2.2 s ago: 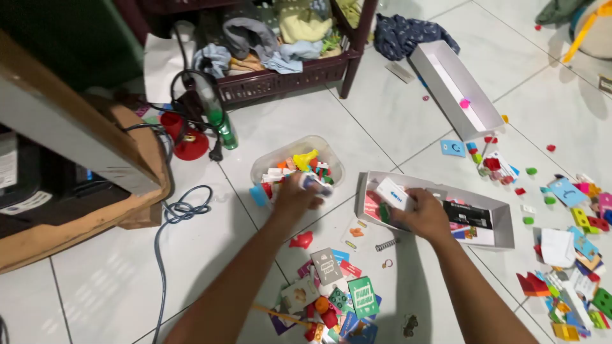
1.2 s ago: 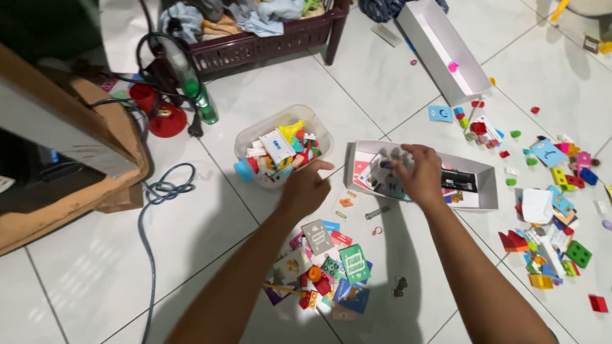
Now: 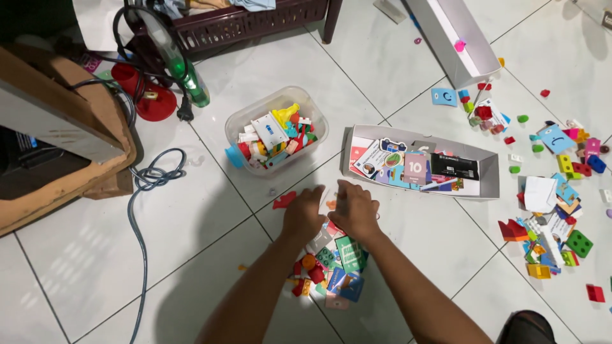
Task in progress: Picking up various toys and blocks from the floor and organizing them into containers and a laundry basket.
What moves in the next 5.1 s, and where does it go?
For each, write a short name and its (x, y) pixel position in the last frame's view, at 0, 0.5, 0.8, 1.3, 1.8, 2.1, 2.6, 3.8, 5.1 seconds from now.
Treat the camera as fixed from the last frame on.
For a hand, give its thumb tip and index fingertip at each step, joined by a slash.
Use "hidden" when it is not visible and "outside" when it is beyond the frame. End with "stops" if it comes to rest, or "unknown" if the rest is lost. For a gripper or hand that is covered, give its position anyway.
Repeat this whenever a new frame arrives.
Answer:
white card with orange picture: (331, 203) (334, 197) (361, 182) (404, 176) stops
small gray toy ladder: (349, 223) (349, 223) (349, 223) (349, 223) (299, 146) (277, 140) (254, 133) stops
handful of red, green and orange blocks: (316, 265) (316, 265) (316, 265) (316, 265) (316, 265) (316, 265) (307, 267) (317, 269) (337, 272)
left hand: (325, 219)/(323, 188) (332, 201)/(324, 194) (322, 180)/(314, 185) (321, 196)/(311, 198) (287, 190)/(285, 189) (270, 201)/(266, 198) (285, 222)/(284, 204) (285, 231)/(292, 217) (302, 271)/(311, 269)
right hand: (331, 217)/(342, 183) (342, 209)/(339, 200) (384, 187)/(386, 172) (371, 226)/(370, 219) (316, 149)/(311, 137) (288, 139)/(289, 115) (298, 274)/(299, 255) (318, 270)/(318, 264) (326, 284)/(322, 273)

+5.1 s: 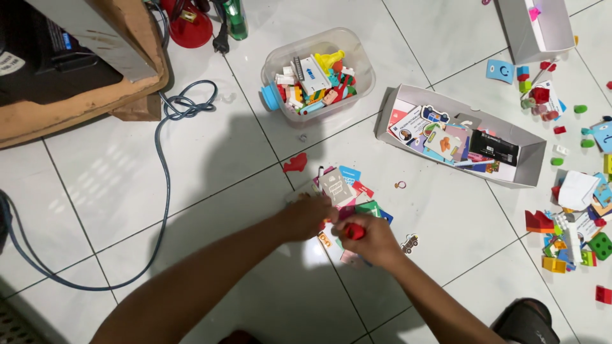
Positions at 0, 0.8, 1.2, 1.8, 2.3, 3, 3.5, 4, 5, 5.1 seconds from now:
flat red plastic piece: (295, 163) (295, 163) (295, 163) hidden hidden (278, 204) (316, 95) (324, 92) stops
handful of red, green and orange blocks: (354, 231) (333, 233) (362, 164) (340, 81) stops
bunch of colorful picture cards: (344, 199) (344, 199) (344, 199) (344, 199) (344, 199) (344, 199) (344, 214) (361, 212) (356, 219) (356, 220)
left hand: (319, 224)/(329, 223) (312, 85)/(294, 76) (313, 124)/(313, 99) (302, 163)/(310, 152) (297, 177)/(304, 172) (273, 207)/(292, 193) (314, 114)/(327, 94) (327, 164)/(335, 154) (312, 166)/(321, 158) (311, 168)/(320, 160)
right hand: (343, 239)/(340, 229) (330, 236)/(332, 227) (361, 154)/(357, 155) (350, 141)/(349, 136) (342, 204)/(324, 185) (349, 138)/(344, 122) (328, 229)/(316, 212) (384, 210)/(377, 186) (368, 202)/(365, 193) (369, 208)/(368, 198)

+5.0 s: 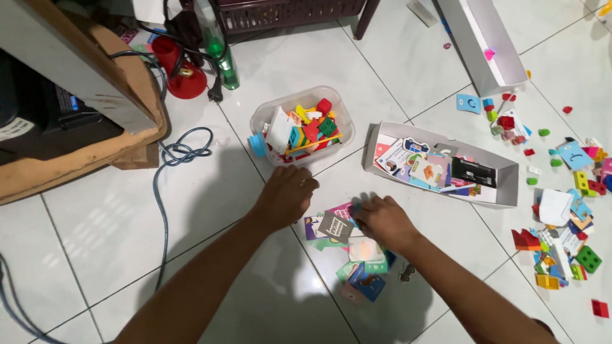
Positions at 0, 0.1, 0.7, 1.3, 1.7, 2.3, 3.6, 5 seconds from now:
bunch of colorful picture cards: (352, 245) (352, 245) (359, 240) (351, 228) (355, 240) (346, 239) (347, 251) hidden
small blue toy block: hidden hidden hidden hidden hidden hidden (348, 232) (156, 209)
left hand: (307, 196)/(315, 188) (306, 198)/(314, 190) (313, 232)/(315, 215) (345, 260)/(345, 220) (343, 285)/(351, 226) (350, 284)/(348, 225) (349, 279)/(350, 244) (81, 256)/(75, 236)
right hand: (362, 227)/(358, 219) (363, 233)/(362, 223) (379, 234)/(384, 197) (364, 276)/(388, 245) (353, 238)/(377, 204) (352, 243)/(356, 215) (354, 245)/(356, 229) (172, 199)/(157, 200)

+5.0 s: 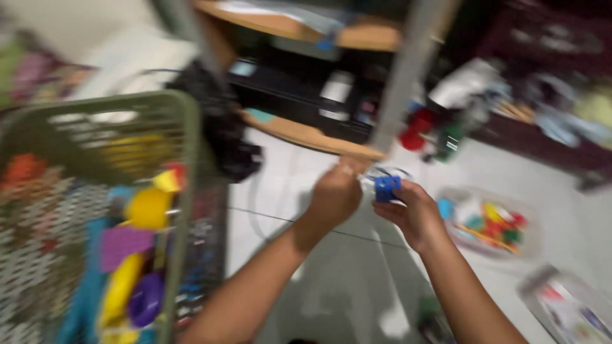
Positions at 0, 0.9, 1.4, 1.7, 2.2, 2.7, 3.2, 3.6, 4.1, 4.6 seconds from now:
bunch of colorful picture cards: hidden (453, 329) (456, 342) (446, 342) (441, 343) (476, 324) (467, 320) (457, 282) (513, 290) outside
left hand: (353, 182)/(360, 172) (434, 274)/(455, 256) outside/(466, 313) outside/(467, 311) outside/(472, 311) (472, 331)/(490, 314) (472, 316)/(477, 308) (469, 286)/(466, 270) (542, 299)/(538, 265) outside/(594, 323)
right hand: (400, 190)/(389, 185) (501, 324)/(530, 304) (466, 329)/(499, 315) (454, 339)/(478, 323) outside/(454, 335) (493, 340)/(503, 329) (485, 333)/(495, 320) (461, 335)/(478, 327) (549, 298)/(547, 294) outside

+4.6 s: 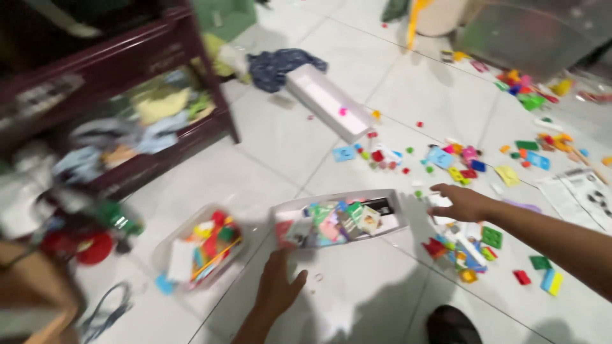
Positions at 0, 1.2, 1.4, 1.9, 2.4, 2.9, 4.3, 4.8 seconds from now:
heap of mixed blocks and cards: (463, 239) (501, 175) (501, 175) (501, 175) (501, 175) hidden hidden hidden
white printed instruction sheet: (583, 199) (598, 189) (550, 180) (511, 158) (511, 158) (511, 158) hidden hidden
purple plastic spoon: (522, 205) (522, 205) (493, 201) (483, 193) (483, 193) hidden hidden hidden
left hand: (304, 271)/(292, 244) (467, 301)/(478, 279) (493, 279)/(502, 256) (488, 213)/(507, 195) outside outside outside outside
right hand: (429, 214)/(430, 189) (564, 210)/(585, 212) (527, 206)/(543, 202) (523, 231)/(548, 228) (610, 160)/(595, 166) outside outside outside

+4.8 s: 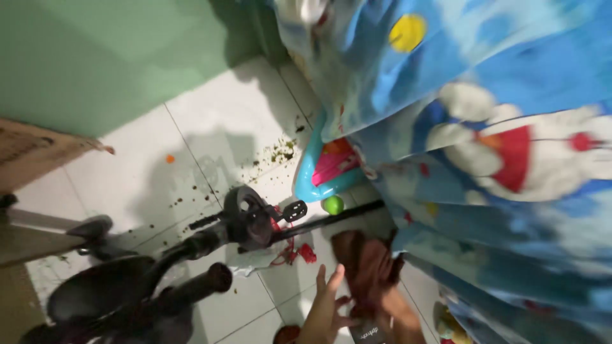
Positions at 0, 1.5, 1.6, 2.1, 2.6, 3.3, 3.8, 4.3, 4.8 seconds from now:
dark brown cloth: (368, 272) hidden outside outside hidden hidden hidden hidden hidden
blue and pink inflatable pool: (328, 164) (328, 164) (328, 164) (328, 164) (328, 164) (341, 172) (343, 192) (347, 210) (361, 261)
crumpled silvery plastic wrapper: (251, 263) (251, 263) (251, 263) (251, 263) (251, 263) (251, 263) (249, 261) (265, 260) (310, 265)
red toy with string: (301, 253) (301, 253) (301, 253) (301, 253) (301, 253) (296, 257) (273, 278) (279, 233) (279, 244)

